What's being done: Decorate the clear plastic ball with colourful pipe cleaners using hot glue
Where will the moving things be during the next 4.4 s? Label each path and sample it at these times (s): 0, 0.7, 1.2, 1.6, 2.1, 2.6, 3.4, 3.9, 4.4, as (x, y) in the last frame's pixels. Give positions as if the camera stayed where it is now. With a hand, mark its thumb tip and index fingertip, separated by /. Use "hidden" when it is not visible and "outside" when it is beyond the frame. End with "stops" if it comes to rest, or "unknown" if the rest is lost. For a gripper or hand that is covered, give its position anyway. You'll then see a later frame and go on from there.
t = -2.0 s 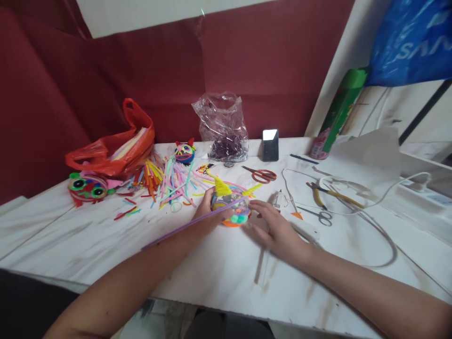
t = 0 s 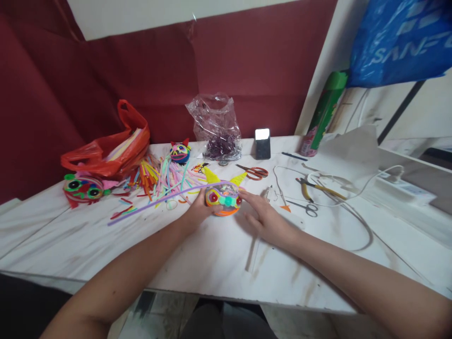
long purple pipe cleaner: (166, 198) (180, 208) (174, 199) (172, 198) (169, 216) (178, 202) (179, 211) (176, 218) (193, 245)
left hand: (223, 206)/(216, 187) (226, 212)/(222, 187) (226, 210)/(219, 185) (219, 197)/(217, 184) (222, 206)/(218, 184) (219, 199)/(216, 182) (224, 205)/(219, 186) (224, 208)/(220, 189) (229, 212)/(220, 190)
right hand: (247, 214)/(236, 195) (248, 214)/(238, 194) (248, 213)/(239, 195) (248, 214)/(238, 196) (246, 220)/(229, 206) (245, 220)/(232, 209) (248, 217)/(232, 207) (248, 216)/(236, 203) (274, 200)/(269, 197)

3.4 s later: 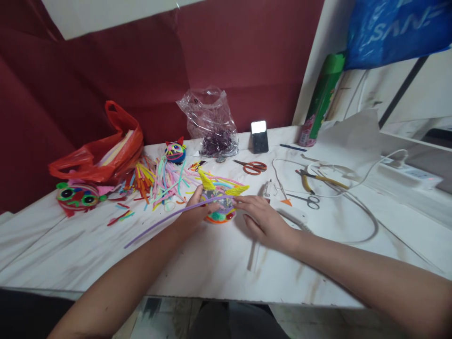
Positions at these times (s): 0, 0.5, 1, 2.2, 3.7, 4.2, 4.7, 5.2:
pipe-cleaner decorated ball with yellow ears: (218, 204) (222, 206) (220, 205) (210, 193) stops
long purple pipe cleaner: (175, 214) (173, 222) (192, 248) (221, 256) (225, 258) stops
white hot glue gun: (268, 194) (268, 194) (271, 198) (258, 205) (257, 205) (257, 207) (258, 205) (260, 203)
left hand: (221, 205)/(216, 185) (221, 208)/(216, 188) (227, 211)/(217, 189) (219, 203)/(202, 181) stops
right hand: (247, 215)/(230, 206) (247, 214)/(234, 201) (273, 196)/(268, 192) (251, 214)/(246, 219) (254, 215)/(250, 225) (253, 218)/(248, 227) (255, 216)/(250, 225) (255, 214)/(253, 226)

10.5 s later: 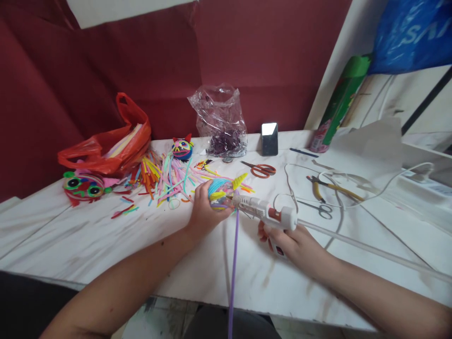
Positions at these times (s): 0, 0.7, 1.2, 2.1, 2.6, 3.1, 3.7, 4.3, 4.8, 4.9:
pipe-cleaner decorated ball with yellow ears: (221, 194) (222, 195) (222, 195) (222, 195) (221, 194) (223, 197) (226, 201) (229, 205) stops
long purple pipe cleaner: (234, 267) (235, 270) (235, 269) (237, 267) (235, 268) (219, 258) (201, 246) (185, 244) (185, 242) (179, 235)
white hot glue gun: (270, 212) (267, 216) (271, 213) (273, 208) (273, 211) (294, 197) (290, 201) stops
right hand: (263, 226)/(263, 239) (260, 227)/(260, 240) (263, 224)/(263, 239) (267, 220)/(265, 231) (267, 222)/(265, 235) (302, 206)/(306, 208) (255, 194)/(259, 196) (237, 201)/(242, 192) (236, 202)/(241, 194) (235, 203)/(240, 195)

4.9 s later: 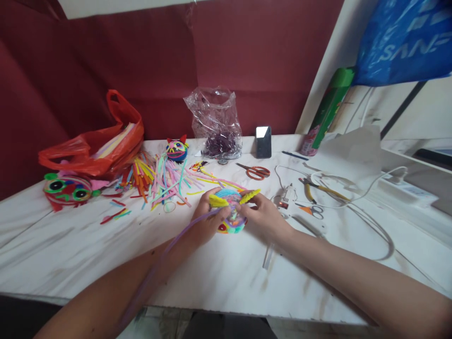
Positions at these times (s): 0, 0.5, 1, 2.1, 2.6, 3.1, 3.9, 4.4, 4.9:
long purple pipe cleaner: (177, 240) (167, 225) (188, 204) (195, 195) (194, 195) (190, 197) (186, 215) (190, 215) (184, 211)
left hand: (229, 209)/(218, 189) (220, 199)/(217, 187) (228, 205)/(224, 189) (213, 194)/(218, 190) (217, 202)/(220, 186) (220, 204)/(221, 188) (233, 216)/(222, 192) (235, 212)/(221, 195) (237, 214)/(218, 189)

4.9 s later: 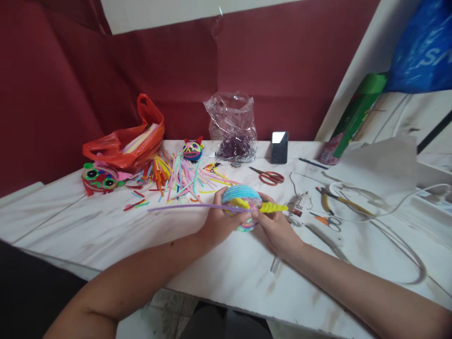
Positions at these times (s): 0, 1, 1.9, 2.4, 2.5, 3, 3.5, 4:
pipe-cleaner decorated ball with yellow ears: (241, 206) (240, 206) (222, 185) (227, 190) stops
long purple pipe cleaner: (198, 205) (197, 190) (178, 185) (181, 196) (183, 221) (180, 207) (175, 210) (184, 227)
white hot glue gun: (298, 210) (298, 210) (298, 211) (322, 210) (303, 212) (269, 233) stops
left hand: (248, 213)/(230, 189) (246, 212)/(233, 187) (230, 197)/(217, 173) (232, 204)/(224, 179) (231, 206)/(226, 180) (230, 206)/(228, 184) stops
right hand: (251, 210)/(252, 192) (249, 212)/(249, 192) (313, 229)/(314, 229) (314, 219)/(311, 217) (293, 219)/(289, 217) (272, 235)/(264, 231) (273, 234)/(265, 231) (275, 232)/(267, 233)

